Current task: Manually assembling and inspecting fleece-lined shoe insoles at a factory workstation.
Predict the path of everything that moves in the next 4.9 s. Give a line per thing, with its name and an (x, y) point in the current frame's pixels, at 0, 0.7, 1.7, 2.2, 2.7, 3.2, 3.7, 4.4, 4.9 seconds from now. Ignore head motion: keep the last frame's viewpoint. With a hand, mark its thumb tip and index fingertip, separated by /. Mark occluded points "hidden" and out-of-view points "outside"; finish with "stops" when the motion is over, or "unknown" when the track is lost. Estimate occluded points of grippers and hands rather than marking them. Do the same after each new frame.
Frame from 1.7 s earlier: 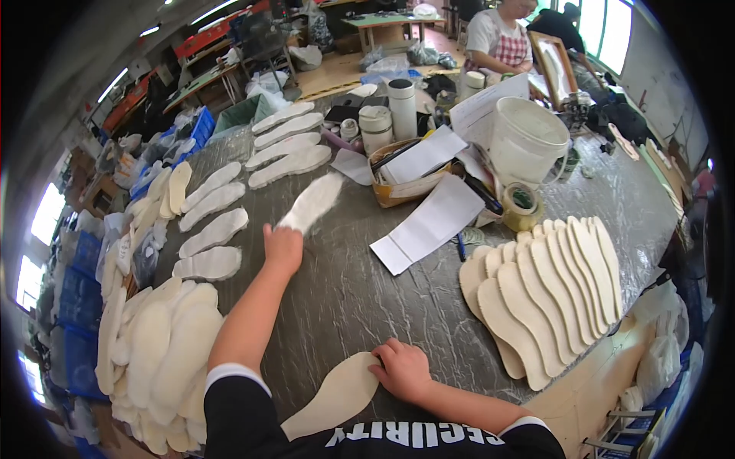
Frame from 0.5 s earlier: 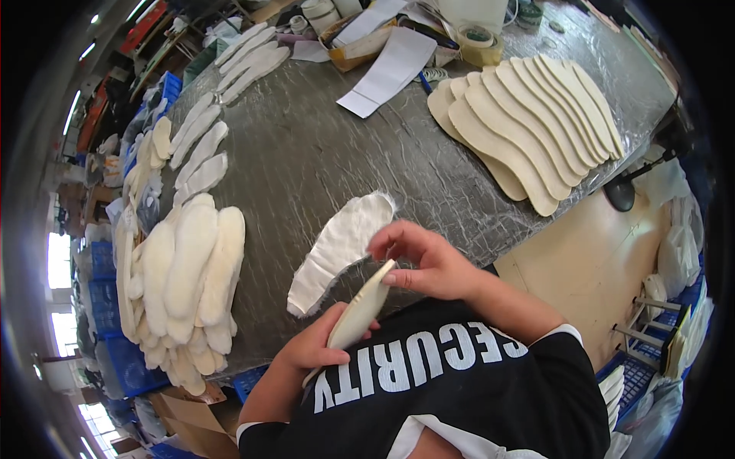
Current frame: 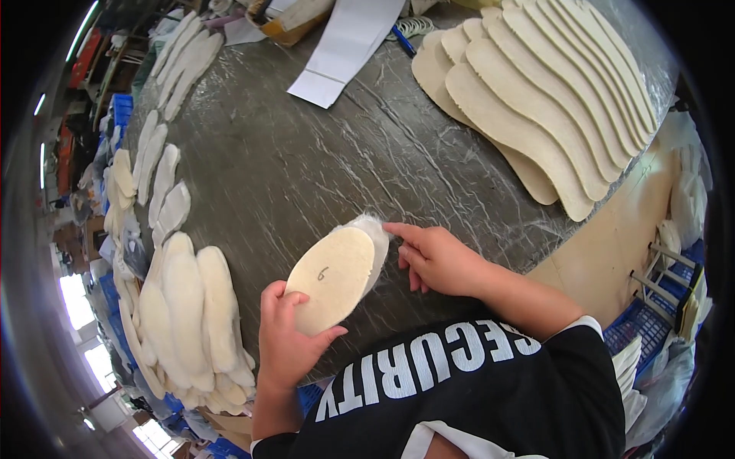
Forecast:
white fleece insole liner: (370, 235) (370, 235) (370, 235) (370, 235) (370, 235) (370, 235) (385, 268) (419, 264) (376, 249)
beige insole base marked 6: (327, 282) (332, 282) (336, 277) (381, 271) (388, 266) (389, 260) (400, 285) (417, 279) (385, 271)
left hand: (338, 336)/(300, 303) (342, 331)/(308, 295) (343, 324)/(315, 288) (377, 322)/(355, 279) (385, 319)/(364, 277) (385, 311)/(363, 271) (379, 319)/(354, 287) (374, 287)/(367, 285) (333, 297)/(329, 283)
right hand: (404, 252)/(385, 228) (402, 258)/(380, 236) (402, 256)/(381, 238) (460, 257)/(440, 236) (457, 277)/(439, 257) (445, 298)/(445, 266) (443, 306)/(414, 249) (437, 307)/(410, 246) (388, 303)/(351, 257)

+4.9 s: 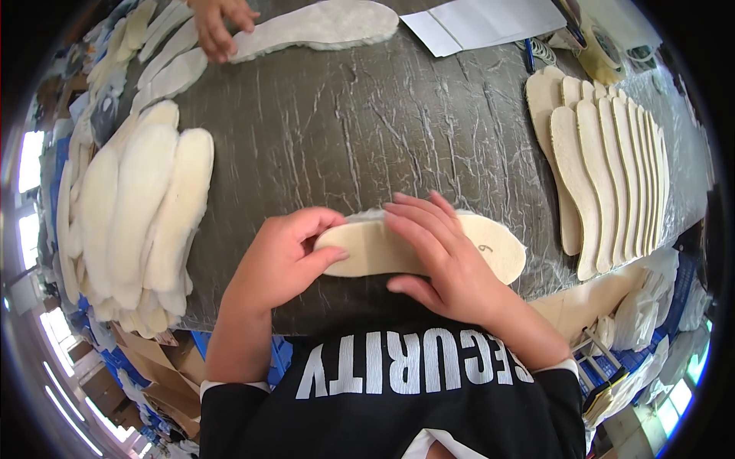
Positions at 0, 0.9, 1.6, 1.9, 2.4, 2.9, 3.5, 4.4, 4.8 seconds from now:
white fleece insole liner: (373, 216) (377, 232) (375, 225) (376, 235) (389, 249) (375, 251) (360, 267) (375, 244) (379, 260)
beige insole base marked 6: (413, 247) (422, 258) (425, 255) (426, 262) (420, 271) (411, 270) (408, 275) (416, 262) (409, 261)
left hand: (339, 251)/(338, 233) (347, 246)/(349, 231) (339, 252)/(341, 235) (336, 267)/(337, 252) (343, 289)/(341, 282) (344, 294)/(345, 287) (345, 275)/(348, 273) (357, 256)/(363, 260) (363, 259)/(371, 263)
right hand: (398, 281)/(392, 217) (411, 236)/(408, 233) (399, 246)/(397, 229) (398, 255)/(400, 233) (402, 268)/(409, 251) (390, 271)/(378, 228) (376, 276)/(370, 257) (384, 295)/(386, 233) (398, 287)/(379, 277)

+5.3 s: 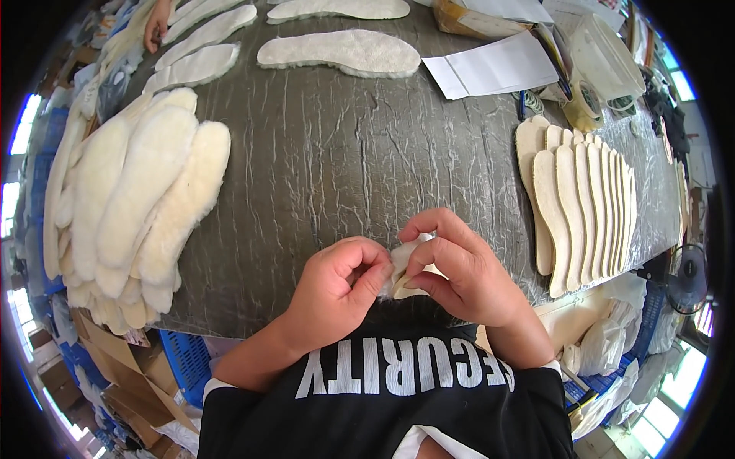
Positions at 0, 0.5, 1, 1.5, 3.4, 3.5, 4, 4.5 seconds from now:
white fleece insole liner: (404, 252) (398, 268) (412, 254) (397, 265) (406, 287) (406, 291) (424, 283) (421, 278)
beige insole base marked 6: (423, 272) (424, 272) (420, 268) (405, 277) (405, 299) (405, 301) (426, 296) (421, 292)
left hand: (383, 268)/(384, 269) (386, 276)/(385, 276) (393, 285)/(385, 268) (388, 285)/(384, 261) (372, 317)/(389, 267) (388, 317)/(394, 278) (391, 307)/(384, 292) (390, 292)/(390, 279)
right hand: (409, 286)/(416, 269) (404, 288)/(410, 266) (408, 281)/(415, 243) (403, 293)/(416, 264) (426, 313)/(425, 289) (423, 314)/(422, 291) (436, 312)/(442, 268) (435, 308)/(448, 284)

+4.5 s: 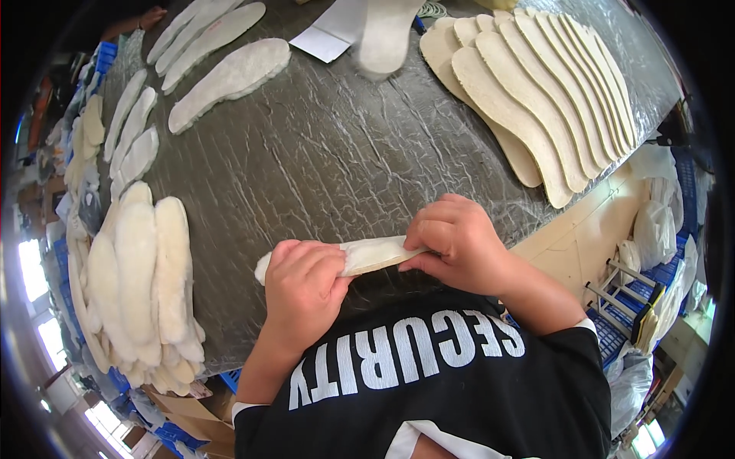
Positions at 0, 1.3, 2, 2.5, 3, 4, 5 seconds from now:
white fleece insole liner: (377, 251) (370, 242) (394, 234) (430, 298) (410, 304) (402, 300) (401, 307)
beige insole base marked 6: (382, 265) (385, 236) (406, 218) (408, 273) (374, 287) (364, 280) (391, 292)
left hand: (355, 276)/(343, 266) (360, 183)/(352, 202) (356, 164)/(369, 182) (365, 289)/(372, 283) (359, 312)/(361, 309) (353, 294)/(350, 294) (359, 304)/(354, 300)
right hand: (406, 276)/(405, 247) (376, 255)/(376, 138) (384, 253)/(357, 126) (405, 290)/(351, 258) (377, 287)/(392, 292) (370, 278)/(380, 279) (375, 291)/(382, 289)

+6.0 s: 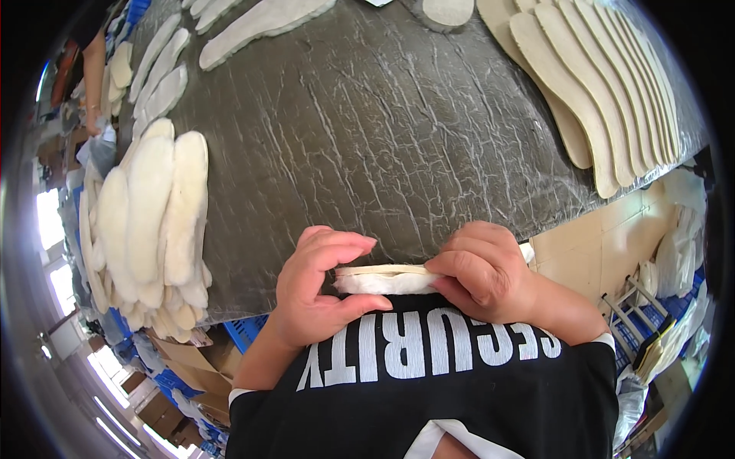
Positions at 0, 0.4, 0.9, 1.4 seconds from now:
white fleece insole liner: (408, 283) (412, 288) (399, 305) (384, 294)
beige insole base marked 6: (408, 270) (411, 273) (405, 282) (391, 281)
left hand: (387, 304)/(362, 250) (383, 284)/(383, 270) (390, 299)/(388, 274) (390, 292)/(384, 274)
right hand: (432, 281)/(435, 271) (430, 290)/(429, 272) (433, 299)/(419, 279) (412, 290)/(414, 266)

